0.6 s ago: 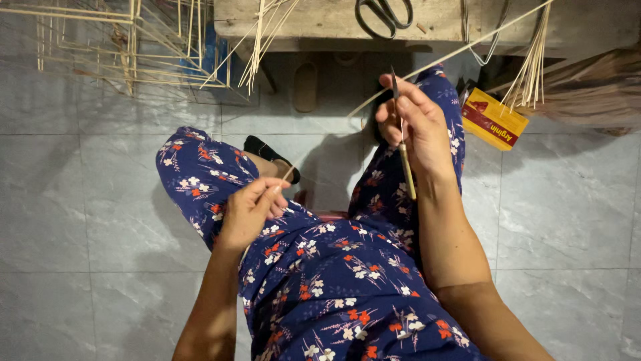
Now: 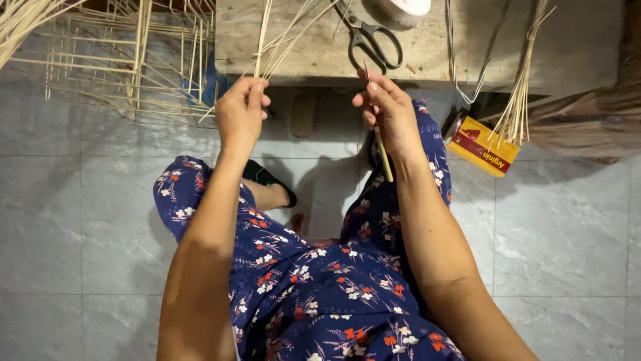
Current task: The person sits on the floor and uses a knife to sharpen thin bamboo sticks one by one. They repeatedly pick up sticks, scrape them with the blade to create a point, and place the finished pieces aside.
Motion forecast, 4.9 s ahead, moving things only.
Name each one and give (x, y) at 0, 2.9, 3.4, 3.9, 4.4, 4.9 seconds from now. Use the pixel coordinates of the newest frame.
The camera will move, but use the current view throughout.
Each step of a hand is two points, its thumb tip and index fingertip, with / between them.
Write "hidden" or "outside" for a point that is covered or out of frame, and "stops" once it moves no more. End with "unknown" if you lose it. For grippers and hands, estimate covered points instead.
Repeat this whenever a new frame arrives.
small knife with wooden handle: (378, 128) (369, 132) (370, 134) (370, 128) (367, 129) (370, 159)
thin bamboo stick: hidden hidden hidden outside (292, 101) (282, 165)
right hand: (371, 84)/(362, 74) (352, 90)/(345, 85) (355, 90)/(348, 83) (357, 89)/(355, 71) (353, 94)/(352, 71) (353, 126)/(340, 99)

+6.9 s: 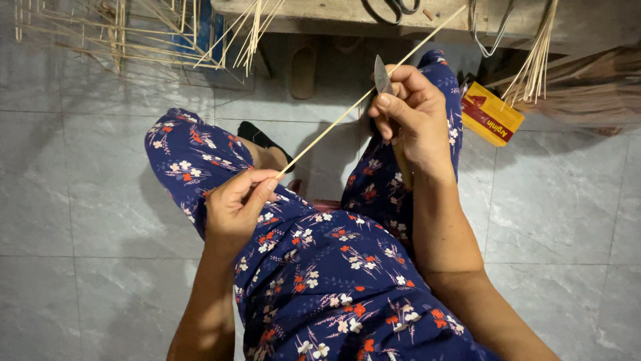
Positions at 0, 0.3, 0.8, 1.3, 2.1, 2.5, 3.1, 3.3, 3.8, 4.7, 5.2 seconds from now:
small knife with wooden handle: (394, 125) (404, 120) (415, 114) (415, 113) (441, 105) (366, 141) (370, 135) (350, 144) (371, 139) (357, 151) (334, 169)
thin bamboo stick: (320, 137) (313, 144) (308, 154) (307, 156) (269, 146) (291, 130) (312, 135) (311, 131) (305, 130) (296, 129) (304, 130)
left hand: (272, 181)/(277, 172) (266, 186)/(269, 178) (261, 192)/(265, 183) (262, 194)/(266, 185) (231, 191)/(237, 185) (282, 151)/(287, 139) (296, 153)/(302, 146) (298, 147)/(303, 140) (292, 148)/(296, 141) (287, 143)/(291, 136) (295, 145)/(299, 138)
right hand: (379, 93)/(379, 76) (393, 86)/(393, 70) (409, 78)/(408, 64) (409, 77)/(408, 64) (445, 60)/(443, 47) (348, 121)/(340, 82) (346, 112)/(344, 86) (330, 134)/(326, 106) (354, 113)/(350, 76) (342, 127)/(335, 101) (311, 158)/(300, 126)

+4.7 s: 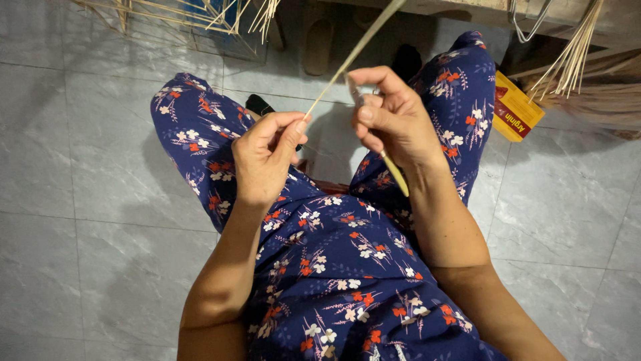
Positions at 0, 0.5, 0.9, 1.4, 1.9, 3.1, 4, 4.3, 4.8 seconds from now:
small knife with wooden handle: (376, 135) (349, 153) (380, 127) (349, 153) (373, 128) (424, 120) (372, 123) (370, 128) (342, 143)
thin bamboo stick: (311, 107) (320, 109) (326, 115) (319, 107) (320, 113) (305, 104) (321, 115) (326, 115) (318, 112)
left hand: (301, 122)/(305, 115) (309, 125)/(313, 117) (309, 130)/(319, 127) (308, 124)/(310, 115) (308, 125)/(307, 114) (299, 115)/(297, 106) (308, 126)/(318, 122) (314, 126)/(324, 119) (308, 128)/(315, 128)
right hand: (363, 109)/(356, 79) (327, 140)/(316, 105) (364, 104)/(357, 75) (327, 142)/(318, 97) (355, 109)/(353, 74) (416, 72)/(434, 22) (355, 100)/(354, 75) (357, 106)/(351, 77) (321, 135)/(312, 110)

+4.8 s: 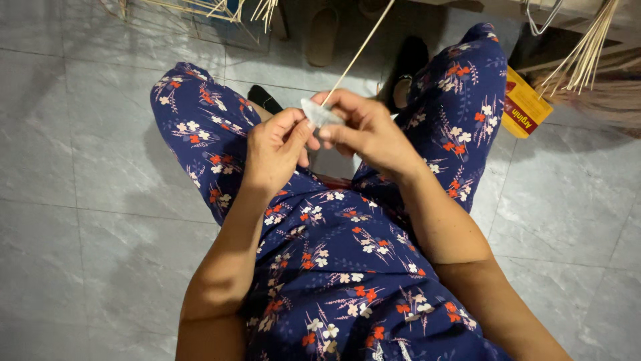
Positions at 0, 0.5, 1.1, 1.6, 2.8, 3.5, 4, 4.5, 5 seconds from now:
small knife with wooden handle: (346, 138) (382, 112) (362, 123) (377, 114) (352, 125) (346, 135) (361, 121) (355, 122) (362, 114)
left hand: (311, 122)/(318, 122) (315, 121)/(323, 121) (304, 132)/(313, 132) (301, 136)/(312, 138) (302, 133)/(311, 136) (304, 119)/(316, 126) (306, 118)/(319, 125) (306, 114)/(320, 121) (310, 116)/(325, 124)
right hand: (324, 129)/(315, 103) (361, 91)/(359, 58) (340, 110)/(335, 81) (358, 89)/(354, 64) (331, 116)/(325, 94) (325, 137)/(317, 86) (337, 120)/(339, 65) (334, 121)/(338, 64) (346, 106)/(345, 66)

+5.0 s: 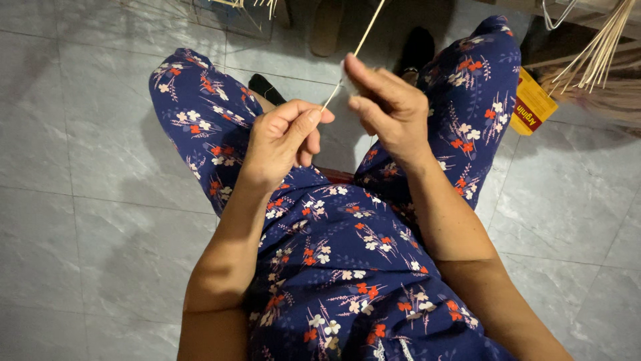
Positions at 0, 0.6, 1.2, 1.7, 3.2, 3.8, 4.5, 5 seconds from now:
small knife with wooden handle: (369, 110) (343, 168) (379, 112) (384, 114) (353, 144) (373, 125) (411, 78) (394, 73)
thin bamboo stick: (330, 97) (318, 73) (331, 93) (339, 100) (330, 95) (319, 93) (298, 31) outside
left hand: (315, 111)/(329, 120) (304, 87)/(321, 94) (315, 104)/(332, 116) (321, 112)/(337, 125) (311, 109)/(326, 120) (296, 120)/(310, 126) (262, 55)/(266, 48) outside
right hand: (351, 102)/(352, 61) (341, 178)/(317, 151) (363, 110)/(381, 40) (364, 109)/(371, 65) (343, 152)/(328, 127) (354, 114)/(347, 62) (397, 45)/outside (378, 33)/(371, 8)

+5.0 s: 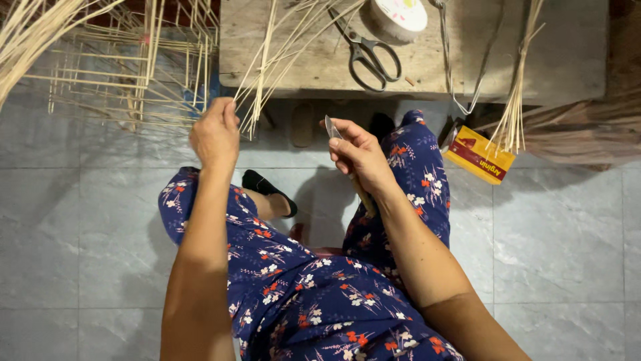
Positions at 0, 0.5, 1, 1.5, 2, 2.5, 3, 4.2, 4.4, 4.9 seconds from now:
small knife with wooden handle: (351, 165) (340, 164) (338, 162) (338, 171) (340, 191) (353, 191) (340, 196) (339, 194) (332, 196) (337, 195)
thin bamboo stick: hidden hidden (276, 99) (176, 96) (182, 249) (245, 185) (271, 228) (259, 242) (269, 237) (270, 240)
left hand: (231, 102)/(233, 103) (243, 105)/(239, 104) (270, 124)/(276, 119) (277, 135)/(271, 125) (306, 166)/(301, 157) (267, 189)/(268, 170) (304, 192)/(304, 187) (284, 205)/(288, 196) (295, 202)/(301, 194) (296, 204)/(304, 200)
right hand: (331, 141)/(324, 123) (319, 139)/(313, 124) (324, 131)/(314, 124) (327, 142)/(311, 131) (328, 177)/(317, 144) (341, 177)/(327, 147) (322, 189)/(317, 166) (324, 187)/(315, 159) (315, 193)/(309, 167) (319, 187)/(316, 168)

